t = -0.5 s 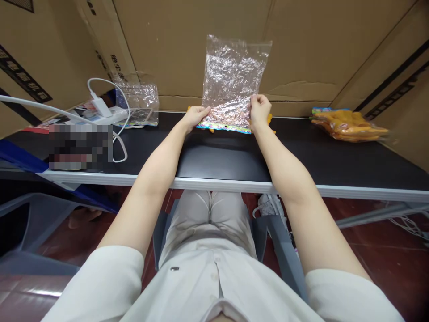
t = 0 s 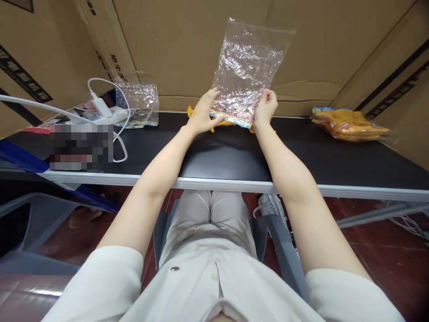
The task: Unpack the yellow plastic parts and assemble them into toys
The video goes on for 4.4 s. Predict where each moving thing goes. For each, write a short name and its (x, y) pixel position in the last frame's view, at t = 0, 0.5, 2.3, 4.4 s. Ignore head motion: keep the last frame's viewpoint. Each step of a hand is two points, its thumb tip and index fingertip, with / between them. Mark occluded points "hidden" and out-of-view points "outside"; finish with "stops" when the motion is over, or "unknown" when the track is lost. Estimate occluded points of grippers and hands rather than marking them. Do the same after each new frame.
clear plastic bag with colorful header: (247, 75) (235, 50) hidden (136, 100)
left hand: (225, 118)/(221, 94) (222, 103)/(235, 94) unknown

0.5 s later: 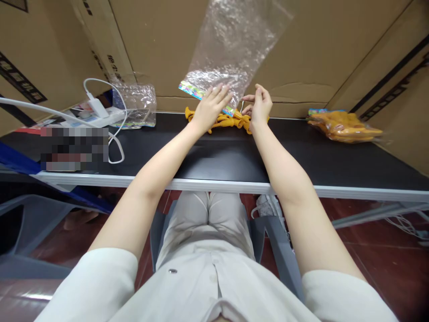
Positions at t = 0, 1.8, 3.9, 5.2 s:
clear plastic bag with colorful header: (231, 52) hidden (133, 100) (133, 100)
clear plastic parts bag with colorful header: (344, 123) (344, 123) (344, 123) (336, 109)
right hand: (252, 82)/(243, 84) (224, 129)/(217, 120) (295, 109)/(290, 104) (332, 93)/(305, 101)

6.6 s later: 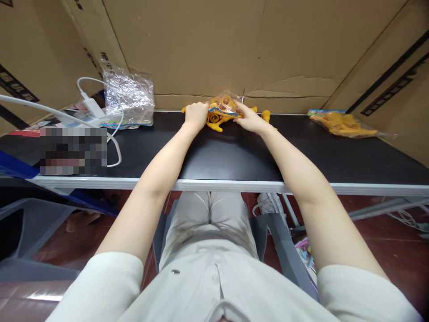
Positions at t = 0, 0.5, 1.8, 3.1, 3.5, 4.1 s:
clear plastic parts bag with colorful header: (225, 106) (224, 107) (226, 90) (228, 77) (218, 83) (226, 91)
left hand: (204, 108)/(208, 110) (207, 108)/(206, 104) (214, 88)/(214, 84) (215, 114)/(218, 108) (197, 80)/(207, 95) (208, 84)/(208, 101)
right hand: (227, 118)/(228, 101) (235, 102)/(233, 97) (236, 80)/(237, 67) (247, 80)/(245, 65) (233, 99)/(234, 91) (242, 89)/(242, 102)

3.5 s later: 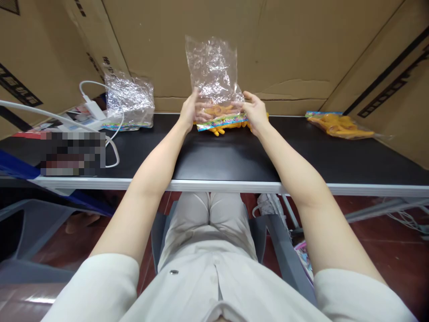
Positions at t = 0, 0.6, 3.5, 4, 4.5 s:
clear plastic parts bag with colorful header: (216, 86) (224, 94) (231, 102) (225, 116) (222, 121)
left hand: (196, 83)/(206, 97) (206, 87)/(207, 104) (217, 87)/(209, 104) (206, 87)/(200, 102) (199, 95)/(195, 106)
right hand: (231, 101)/(232, 94) (239, 92)/(240, 105) unknown

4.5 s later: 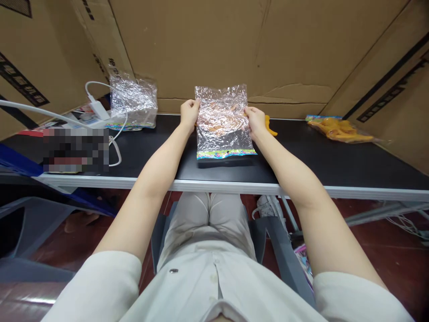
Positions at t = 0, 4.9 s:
clear plastic parts bag with colorful header: (223, 123) (132, 100)
left hand: (201, 97)/(197, 107) (151, 124)/(143, 116)
right hand: (241, 104)/(244, 112) (237, 117)/(231, 113)

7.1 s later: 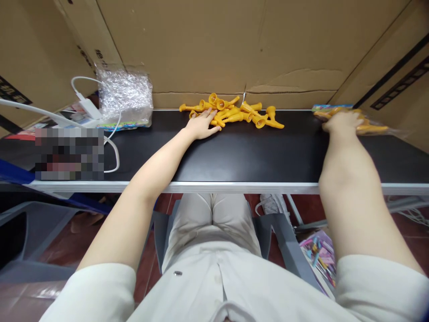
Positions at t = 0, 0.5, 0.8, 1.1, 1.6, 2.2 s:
clear plastic parts bag with colorful header: (353, 121) (339, 121) (334, 120) (330, 120) (325, 120) (311, 98)
right hand: (320, 127)/(343, 114) (310, 123)/(344, 112) unknown

